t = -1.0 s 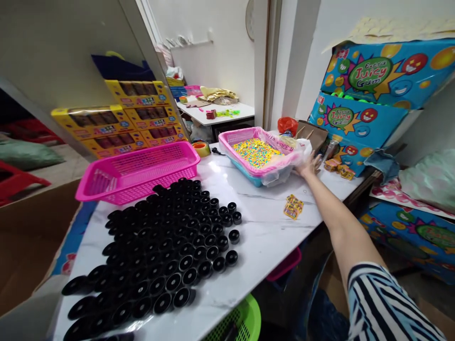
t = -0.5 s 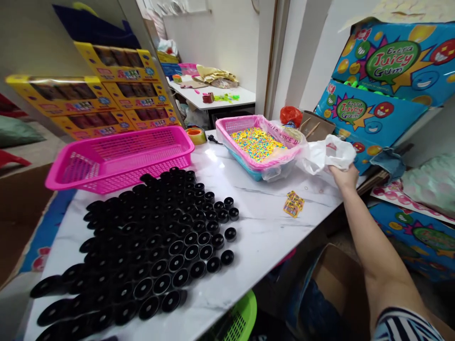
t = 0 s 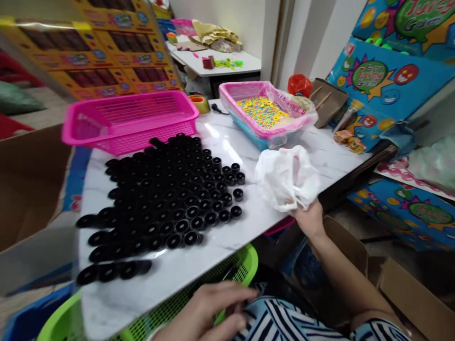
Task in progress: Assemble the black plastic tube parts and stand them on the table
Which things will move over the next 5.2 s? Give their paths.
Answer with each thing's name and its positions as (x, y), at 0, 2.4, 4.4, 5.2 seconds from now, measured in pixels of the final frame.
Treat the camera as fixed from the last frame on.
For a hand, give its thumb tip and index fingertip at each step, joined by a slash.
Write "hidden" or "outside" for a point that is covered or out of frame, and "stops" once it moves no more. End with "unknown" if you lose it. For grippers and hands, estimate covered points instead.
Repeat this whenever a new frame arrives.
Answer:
white plastic bag: (287, 177) (291, 185) (275, 161) (278, 164)
left hand: (239, 316)/(253, 291) (297, 225)/(281, 197) (283, 191)/(274, 175) (267, 224)/(272, 222)

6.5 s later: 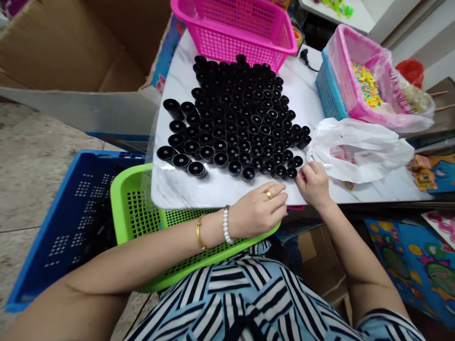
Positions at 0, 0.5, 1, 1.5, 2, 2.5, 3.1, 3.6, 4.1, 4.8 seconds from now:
black plastic tube: (291, 173) (291, 173) (284, 183) (276, 194) (258, 203) (230, 199) (227, 207) (246, 218) (258, 210) (258, 199)
green plastic basket: (181, 225) (181, 225) (181, 225) (181, 225) (181, 225) (181, 225) (201, 232) (214, 229) (204, 223) (204, 223)
left hand: (286, 211)/(282, 210) (282, 203)/(293, 195) (292, 182)/(297, 176) (272, 200)/(278, 195) (256, 209)/(266, 194) (233, 209)/(237, 190) (228, 217)/(230, 201) (244, 225)/(251, 211) (258, 217)/(262, 202) (255, 203)/(259, 192)
right hand: (297, 172)/(300, 179) (298, 187)/(302, 164) (293, 186)/(299, 162) (286, 195)/(295, 167) (307, 197)/(315, 177) (307, 208)/(310, 192) (252, 228)/(245, 220) (276, 243)/(274, 249) (286, 201)/(291, 186) (263, 206)/(258, 196)

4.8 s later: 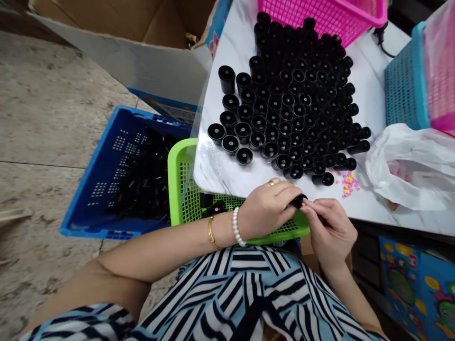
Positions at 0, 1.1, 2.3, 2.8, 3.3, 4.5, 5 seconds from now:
black plastic tube: (299, 201) (299, 202) (278, 192) (282, 196) stops
left hand: (296, 205)/(302, 194) (297, 205)/(300, 195) (275, 200)/(280, 186) (280, 202)/(282, 188) (280, 202)/(281, 187) (280, 201)/(285, 189) (279, 205)/(284, 191)
right hand: (304, 210)/(305, 200) (302, 201)/(307, 202) (302, 201)/(300, 190) (294, 200)/(293, 190) (289, 209)/(292, 194) (287, 194)/(293, 196) (286, 194)/(295, 197)

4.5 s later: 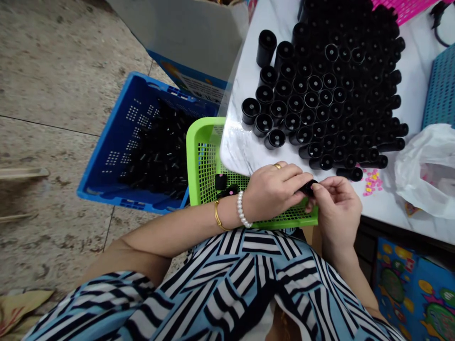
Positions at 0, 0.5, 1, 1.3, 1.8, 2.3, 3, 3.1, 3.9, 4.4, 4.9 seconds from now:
black plastic tube: (309, 189) (308, 187) (310, 186) (311, 192) (309, 188) (297, 179) (279, 167) (289, 176) hidden hidden hidden
black plastic tube: hidden hidden hidden hidden hidden hidden (309, 169) (309, 169) (313, 178) (314, 197) (306, 191)
green plastic basket: (245, 188) (245, 188) (245, 188) (245, 188) (245, 188) (245, 188) (265, 204) (267, 206) (246, 189) stops
left hand: (305, 190)/(312, 178) (303, 193)/(310, 180) (319, 187)/(316, 200) (326, 188)/(319, 201) (316, 189)/(320, 190) (282, 193)/(280, 171) (291, 186)/(287, 181) (294, 186)/(297, 173) (308, 191)/(314, 179) (320, 199)/(312, 183) (313, 197)/(303, 185)
right hand: (314, 183)/(319, 186) (313, 183)/(320, 188) (315, 185)/(314, 183) (316, 184)/(316, 183) (279, 209)/(275, 208) (268, 197)/(262, 199) (307, 217)/(309, 218) (315, 206)/(319, 206) (320, 196)/(319, 196) (317, 190)/(316, 190) (315, 194)/(316, 191)

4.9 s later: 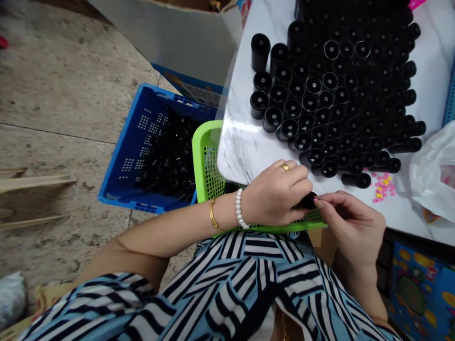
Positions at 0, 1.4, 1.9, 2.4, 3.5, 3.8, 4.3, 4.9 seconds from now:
black plastic tube: (307, 200) hidden hidden hidden (320, 187) stops

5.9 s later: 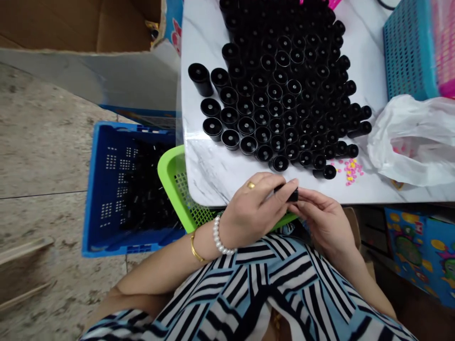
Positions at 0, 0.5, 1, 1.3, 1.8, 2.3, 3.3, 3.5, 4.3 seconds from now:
black plastic tube: (288, 193) (286, 193) (285, 194) (285, 193) (285, 193) (287, 194) (279, 203) (273, 199) (282, 194)
left hand: (284, 202)/(299, 183) (281, 196)/(289, 183) (281, 194)/(285, 186) (281, 192)/(282, 189) (279, 193)/(281, 189) (279, 194)/(280, 189) (294, 210)/(293, 187) (288, 202)/(285, 188) (279, 202)/(292, 185)
right hand: (298, 201)/(296, 189) (300, 199)/(301, 195) (289, 194)/(292, 193) (284, 189)/(293, 187) (286, 192)/(291, 187) (292, 188)/(295, 186) (286, 201)/(278, 189) (287, 200)/(278, 192) (307, 196)/(304, 189)

